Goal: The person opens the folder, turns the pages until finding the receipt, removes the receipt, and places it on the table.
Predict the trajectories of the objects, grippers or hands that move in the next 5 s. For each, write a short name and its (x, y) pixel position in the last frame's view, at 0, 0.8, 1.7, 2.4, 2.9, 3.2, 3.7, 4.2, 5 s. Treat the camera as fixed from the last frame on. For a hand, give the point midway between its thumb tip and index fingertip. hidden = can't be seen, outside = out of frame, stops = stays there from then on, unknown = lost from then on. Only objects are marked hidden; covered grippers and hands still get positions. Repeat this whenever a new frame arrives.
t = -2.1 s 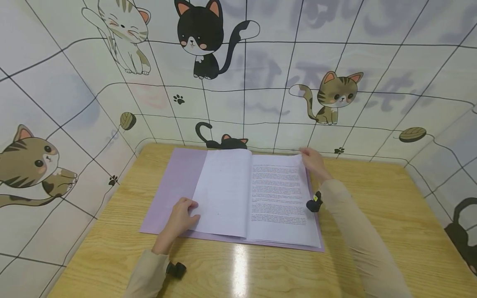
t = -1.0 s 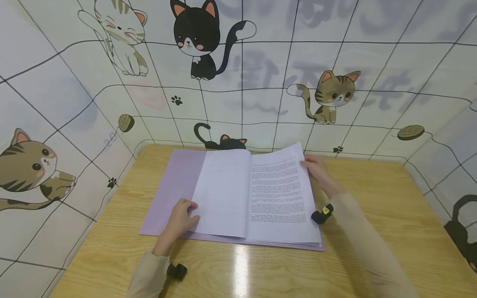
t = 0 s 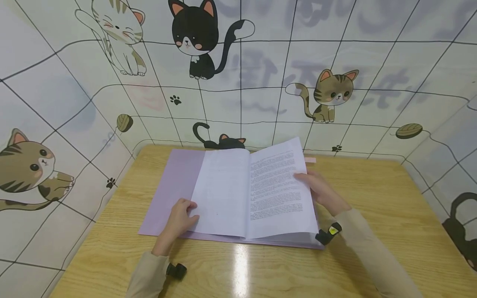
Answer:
white page with small print: (279, 190) (274, 186) (264, 180) (253, 179) (246, 181) (240, 187) (229, 185) (225, 188) (223, 191)
left hand: (199, 213) (211, 209) (246, 211) (253, 210) (238, 206) (229, 202) (208, 199) (201, 206) (194, 212)
right hand: (294, 173) (282, 170) (265, 165) (252, 166) (248, 167) (249, 168) (261, 169) (270, 168) (284, 165)

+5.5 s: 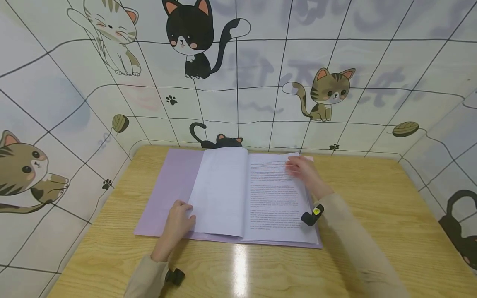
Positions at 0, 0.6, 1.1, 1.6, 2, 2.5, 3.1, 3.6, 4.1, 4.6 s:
white page with small print: (280, 197) (280, 197) (280, 197) (280, 197) (280, 194) (280, 193) (279, 192) (278, 190) (276, 188) (273, 186)
right hand: (291, 159) (304, 152) (304, 149) (303, 149) (304, 151) (302, 152) (298, 158) (291, 164) (285, 167) (277, 172)

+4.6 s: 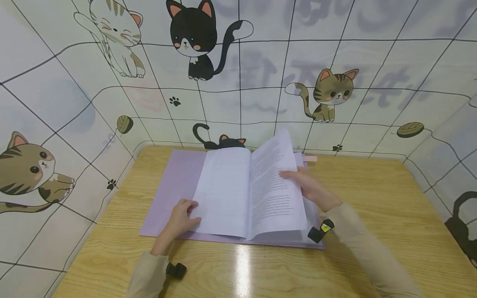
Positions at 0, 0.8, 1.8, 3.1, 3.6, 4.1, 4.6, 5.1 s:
white page with small print: (275, 187) (264, 183) (248, 181) (234, 183) (232, 184) (232, 187) (227, 187) (224, 189)
left hand: (201, 213) (201, 213) (203, 215) (229, 213) (224, 211) (214, 209) (204, 208) (198, 208)
right hand: (280, 173) (262, 172) (244, 174) (230, 177) (227, 178) (228, 178) (241, 177) (252, 176)

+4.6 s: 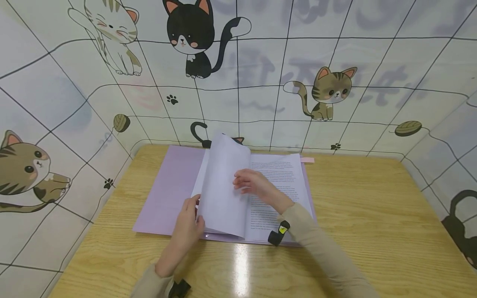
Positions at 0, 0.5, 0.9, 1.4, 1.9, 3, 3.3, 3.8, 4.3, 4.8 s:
left hand: (202, 207) (196, 207) (197, 211) stops
right hand: (239, 176) (250, 175) (262, 173) (279, 168) (295, 157) (304, 151) (304, 152) (298, 157) (290, 164) (287, 166)

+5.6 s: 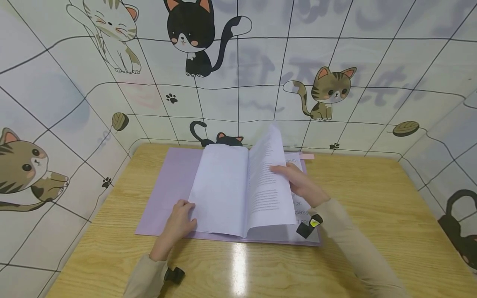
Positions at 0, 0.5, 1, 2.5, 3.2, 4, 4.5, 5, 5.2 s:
white page with small print: (269, 182) (263, 180) (254, 180) (237, 180) (233, 181) (227, 185) (222, 186) (220, 188) (219, 189)
left hand: (196, 214) (196, 214) (198, 214) (229, 213) (222, 208) (206, 206) (200, 206) (196, 206) (198, 211)
right hand: (270, 168) (263, 169) (254, 170) (236, 175) (230, 176) (236, 178) (249, 175) (258, 174) (263, 172)

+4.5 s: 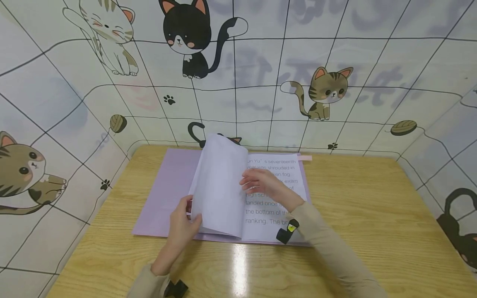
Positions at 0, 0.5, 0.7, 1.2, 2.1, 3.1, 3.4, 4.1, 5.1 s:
white page with large print: (274, 204) (274, 204) (274, 204) (274, 204) (274, 204) (274, 204) (274, 204) (274, 204) (277, 190)
left hand: (198, 207) (195, 207) (197, 212) (196, 218) stops
right hand: (247, 176) (256, 174) (261, 173) (270, 171) (282, 166) (295, 156) (299, 153) (302, 148) (300, 156)

